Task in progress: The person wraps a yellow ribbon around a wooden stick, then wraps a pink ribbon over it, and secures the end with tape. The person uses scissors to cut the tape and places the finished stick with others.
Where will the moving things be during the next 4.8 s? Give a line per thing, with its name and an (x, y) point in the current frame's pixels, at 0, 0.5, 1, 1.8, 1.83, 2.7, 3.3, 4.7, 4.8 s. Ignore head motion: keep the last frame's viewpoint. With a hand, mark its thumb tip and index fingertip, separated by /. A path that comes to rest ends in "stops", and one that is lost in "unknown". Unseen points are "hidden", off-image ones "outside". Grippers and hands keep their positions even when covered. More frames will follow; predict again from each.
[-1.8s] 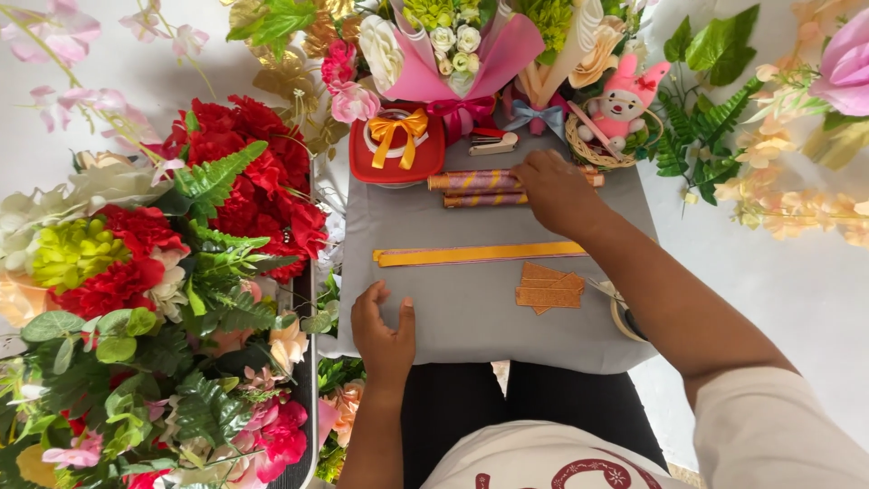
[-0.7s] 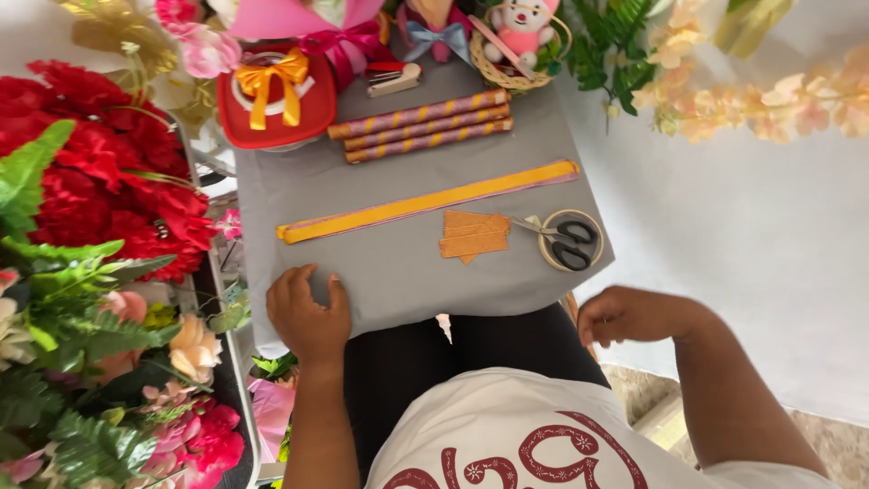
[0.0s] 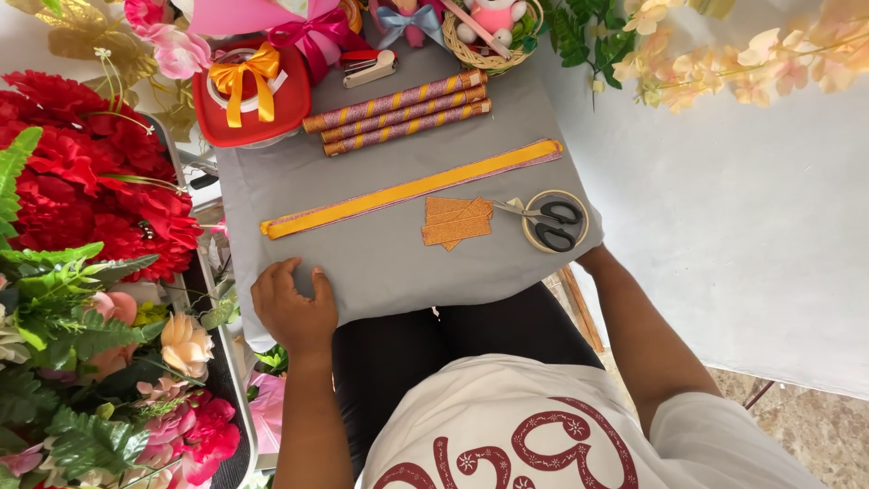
black-handled scissors: (540, 219) (540, 219) (540, 219) (527, 223) (527, 225) (561, 247) (537, 174) stops
roll of thin tape: (555, 221) (555, 221) (555, 221) (555, 221) (555, 221) (530, 238) (516, 235) (547, 218) (544, 220)
gray tablecloth: (401, 211) (401, 212) (401, 214) (382, 221) stops
left hand: (313, 270)/(298, 261) (313, 275)/(298, 268) (310, 275)/(298, 268) (330, 272)/(314, 258) (348, 267)/(335, 252) (491, 241)/(500, 224) (467, 244)/(477, 233) (433, 252)/(434, 233) (432, 256)/(437, 246)
right hand: (551, 243)/(549, 237) (584, 199)/(585, 197) (607, 220)/(612, 224) (534, 241)/(532, 213) (534, 240)/(530, 214) (568, 261)/(541, 242) (527, 235)/(518, 225) (531, 247)/(531, 238) (527, 247)/(527, 235)

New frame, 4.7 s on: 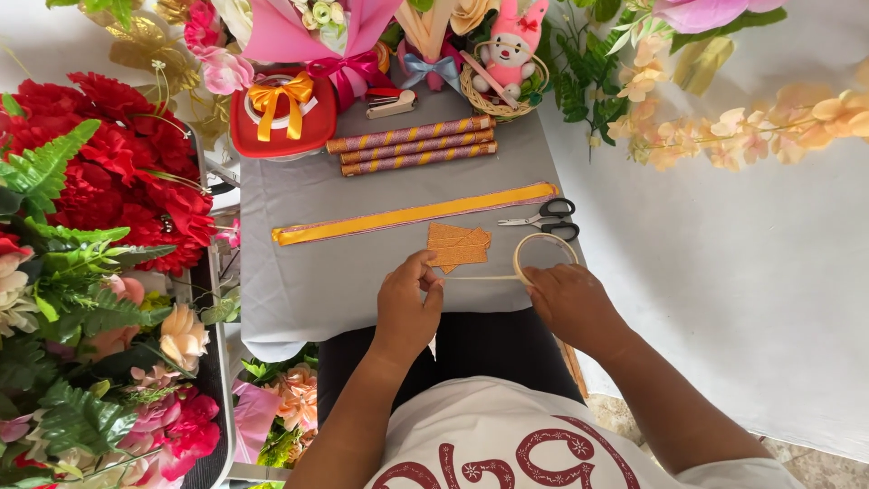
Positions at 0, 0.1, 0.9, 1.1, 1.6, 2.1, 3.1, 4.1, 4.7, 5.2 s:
black-handled scissors: (543, 220) (543, 220) (542, 234) (546, 238) (530, 244) (465, 289) (444, 301) (457, 298) stops
roll of thin tape: (545, 262) (542, 265) (528, 285) stops
left hand: (437, 282)/(440, 265) (435, 287)/(441, 278) (415, 301)/(425, 295) (414, 302)/(423, 293) (413, 299)/(421, 290) (414, 302)/(418, 285) (416, 301)/(420, 297) (422, 305)/(403, 262) (429, 311)/(401, 260) (434, 311)/(409, 253)
right hand: (529, 288)/(529, 280) (524, 288)/(525, 277) (571, 243)/(551, 228) (569, 249)/(545, 228) (544, 257)/(528, 232) (492, 295)/(470, 276) (483, 292)/(469, 292) (482, 301)/(463, 287) (477, 302)/(468, 292) (481, 311)/(461, 291)

